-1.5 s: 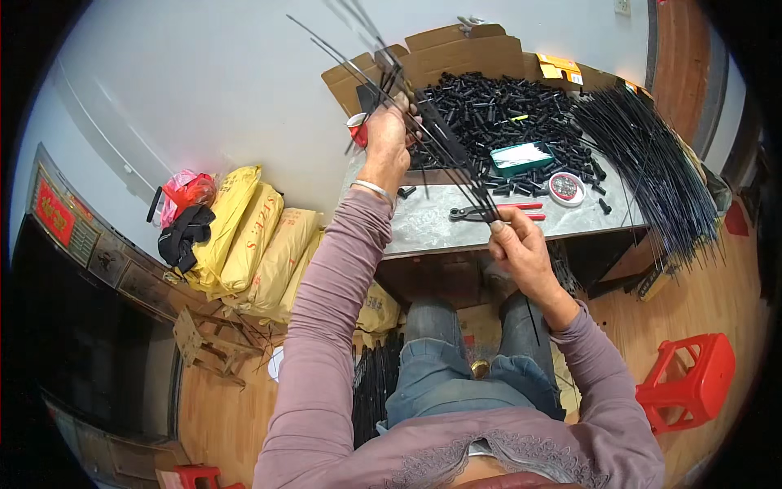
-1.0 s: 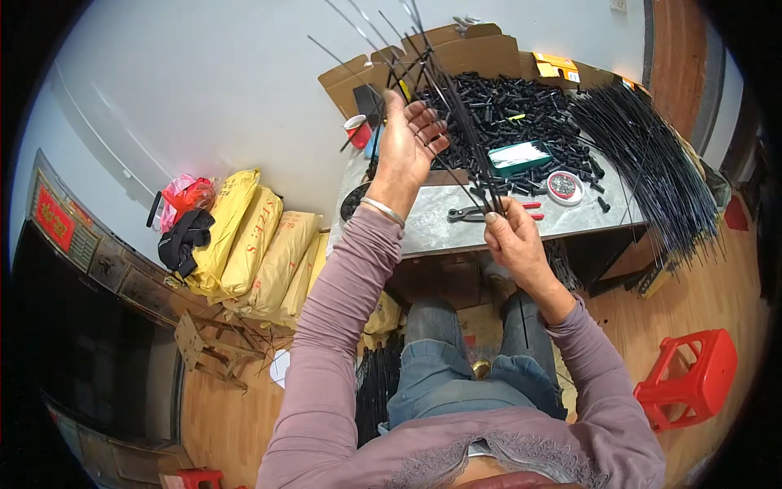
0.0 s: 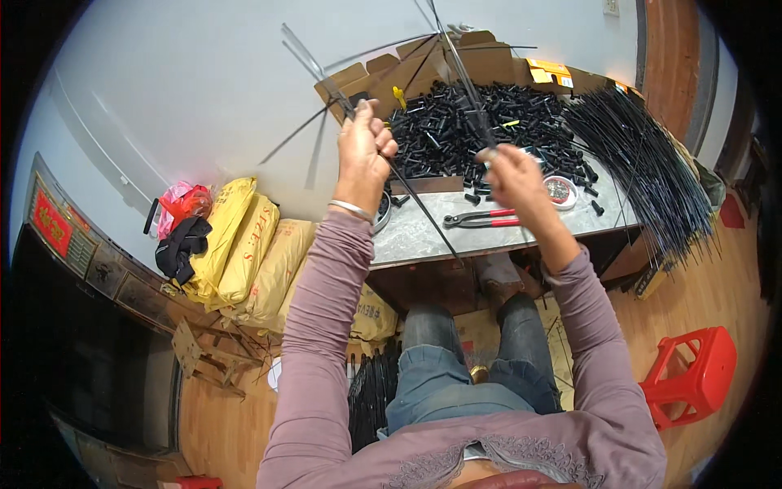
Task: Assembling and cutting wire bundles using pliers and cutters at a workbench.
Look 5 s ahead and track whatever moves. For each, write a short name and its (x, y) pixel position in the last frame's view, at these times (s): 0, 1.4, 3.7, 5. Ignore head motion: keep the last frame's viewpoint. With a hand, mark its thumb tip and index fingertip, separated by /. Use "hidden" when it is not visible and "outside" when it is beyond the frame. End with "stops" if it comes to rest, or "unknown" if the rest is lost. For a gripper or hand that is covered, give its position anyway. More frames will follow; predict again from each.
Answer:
bundle of black umbrella ribs: (422, 128) (414, 162) (415, 155) (422, 169)
left hand: (362, 100)/(374, 104) (416, 127)/(418, 139) (405, 114)/(420, 119) (391, 114)/(417, 119)
right hand: (486, 155)/(478, 159) (438, 187)/(433, 185) (446, 194)/(438, 193) (436, 212)/(430, 220)

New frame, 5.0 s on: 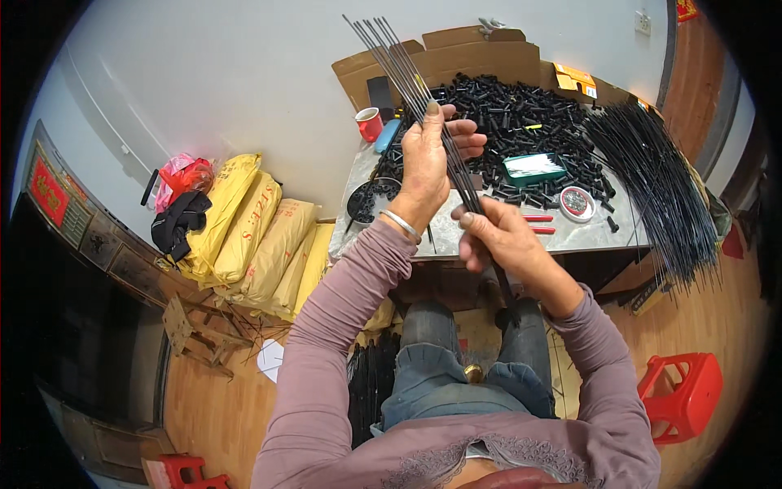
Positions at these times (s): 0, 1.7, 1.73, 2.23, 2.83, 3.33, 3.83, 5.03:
bundle of black umbrella ribs: (455, 165) (450, 217) (452, 219) (452, 210) (454, 209) (453, 207) (448, 209) (454, 211)
thin silver wire: hidden hidden hidden hidden hidden (521, 157) (470, 169) (470, 171)
left hand: (428, 102)/(452, 111) (459, 229)/(469, 227) (461, 234)/(470, 232) (428, 227)/(437, 217) (459, 180)/(468, 176) (460, 180)/(469, 176) (456, 178)/(465, 174) (465, 182)/(475, 179)
right hand: (466, 214)/(456, 220) (461, 176)/(447, 150) (465, 180)/(450, 152) (438, 186)/(426, 188) (524, 166)/(525, 163) (529, 149)/(531, 147) (488, 173)/(482, 163) (488, 168)/(480, 160)

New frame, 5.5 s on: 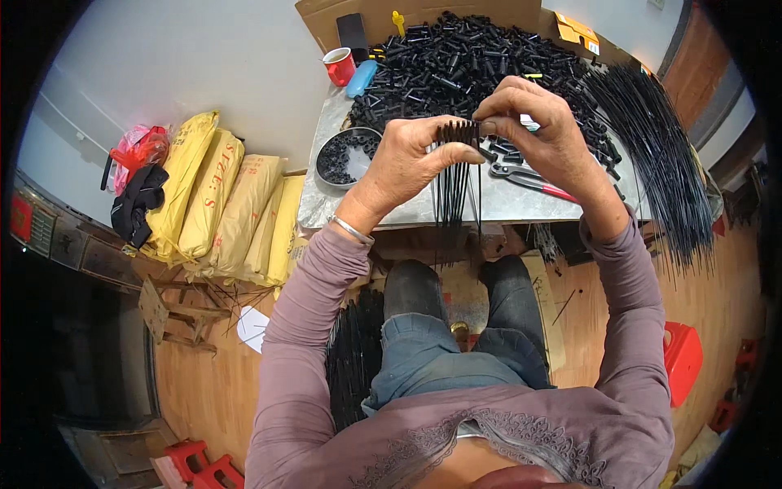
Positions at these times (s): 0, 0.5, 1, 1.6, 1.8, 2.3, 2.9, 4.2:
bundle of black umbrella ribs: (455, 181) (449, 184) (447, 185) (464, 196) (463, 194) (479, 187) (480, 197) (460, 213)
thin silver wire: (472, 123) (457, 127) (447, 130) (438, 123) (438, 116) (491, 105) (518, 128) (463, 190)
left hand: (471, 153)/(474, 144) (468, 151)/(466, 145) (474, 158)/(470, 152) (476, 227)/(479, 184) (475, 229)/(473, 173) (481, 224)/(466, 169) (485, 227)/(474, 168) (472, 249)/(467, 186)
right hand: (491, 124)/(486, 116) (478, 127)/(476, 118) (467, 132)/(467, 120) (444, 128)/(451, 119) (449, 123)/(454, 116) (483, 69)/(481, 75) (446, 80)/(457, 77) (534, 121)/(536, 117)

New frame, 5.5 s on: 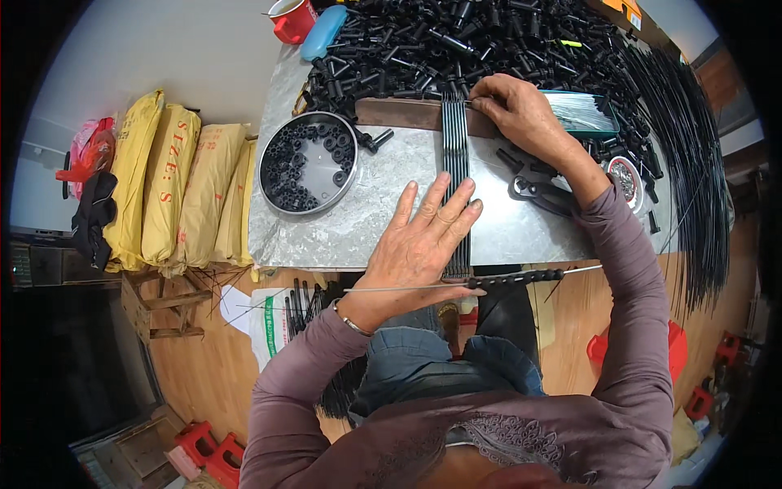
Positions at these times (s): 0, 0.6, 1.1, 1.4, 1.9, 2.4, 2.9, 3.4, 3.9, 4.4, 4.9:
bundle of black umbrella ribs: (457, 226) (458, 235) (464, 244) (466, 244) (463, 246) (470, 245) (466, 248) (468, 247) (461, 239) (457, 249) (460, 247)
thin silver wire: (474, 282) (510, 300) (503, 214) (508, 205) (515, 296) (499, 162) (541, 216) (529, 174) (489, 249) (475, 261) (493, 265)
thin silver wire: (462, 99) (459, 100) (458, 99) (454, 95) (446, 101) (468, 103) (467, 105) (468, 104) (466, 112) (460, 113) (457, 108)
left hand: (478, 292)/(480, 206) (483, 292)/(477, 203) (480, 292)/(479, 206) (478, 292)/(478, 209) (478, 288)/(482, 207) (478, 294)/(478, 209) (476, 290)/(484, 214) (474, 291)/(477, 211) (468, 299)/(484, 223) stops
right hand: (480, 101)/(476, 96) (481, 100)/(483, 96) (475, 98)/(473, 93) (477, 95)/(467, 86) (480, 104)/(460, 95) (498, 106)/(496, 98) (498, 106)/(494, 102) (495, 102)/(494, 96) (580, 111)/(580, 106) (545, 85)/(543, 78) (500, 106)/(494, 101)

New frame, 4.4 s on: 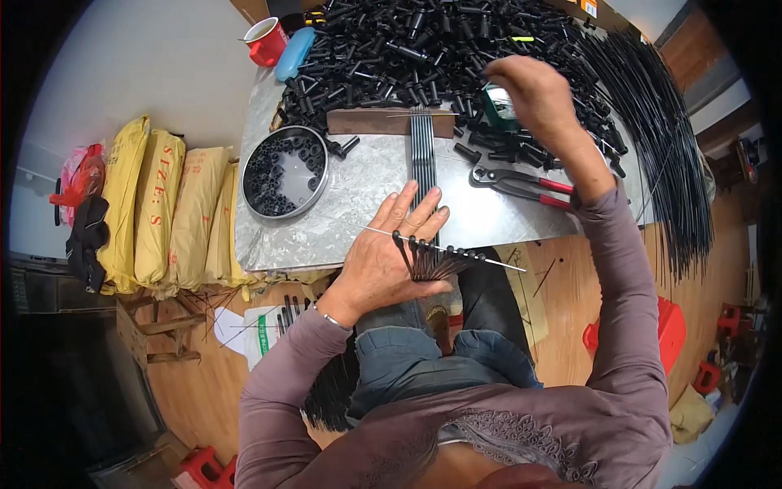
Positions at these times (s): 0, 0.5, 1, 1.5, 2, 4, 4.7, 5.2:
bundle of black umbrella ribs: (428, 238) (431, 236) (432, 236) (433, 240) (434, 239) (495, 358) (517, 142) (413, 296)
thin silver wire: (446, 248) (463, 251) (472, 244) (479, 245) (485, 242) hidden (531, 90) (406, 275)
thin silver wire: (419, 114) (420, 111) (413, 113) hidden hidden hidden (541, 72) (401, 269)
left hand: (442, 286)/(448, 212) (445, 286)/(450, 212) (446, 286)/(448, 212) (446, 286)/(449, 213) (449, 286)/(449, 213) (460, 372)/(454, 351) (497, 249)/(498, 256) (436, 335)/(447, 327)
right hand: (497, 79)/(494, 72) (460, 104)/(454, 101) (456, 104)/(449, 100) (452, 102)/(447, 96) (443, 99)/(438, 93) (466, 369)/(467, 366) (442, 335)/(436, 297) (433, 365)/(436, 349)

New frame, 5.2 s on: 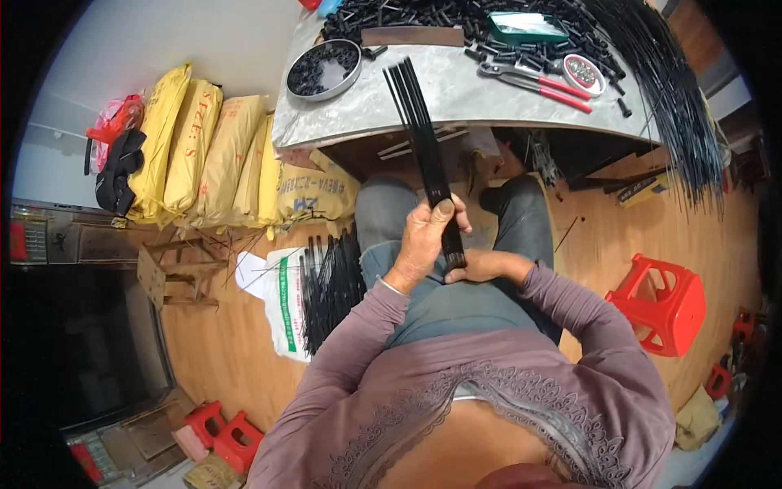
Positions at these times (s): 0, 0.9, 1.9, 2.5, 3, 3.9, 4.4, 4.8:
bundle of black umbrella ribs: (430, 165) (492, 223) (493, 226) (489, 200) (488, 193) (492, 204) (476, 208) (477, 227)
thin silver wire: (424, 144) (488, 155) (504, 169) (494, 155) (489, 149) (492, 155) (480, 151) (478, 165)
thin silver wire: (419, 138) (486, 147) (504, 160) (493, 147) (488, 142) (491, 147) (478, 142) (478, 154)
black plastic umbrella runner: hidden hidden hidden hidden hidden outside (409, 131) (410, 144)
left hand: (452, 202)/(462, 206) (500, 155)/(503, 162) (499, 179)/(507, 164) outside outside outside (440, 129)/(448, 124) (436, 142)/(447, 136)
right hand: (449, 282)/(454, 271) (648, 101)/(558, 61) (495, 203)/(482, 197) (482, 171)/(459, 174) (478, 163)/(456, 168) (482, 168)/(461, 175) (471, 166)/(454, 169) (472, 181)/(455, 180)

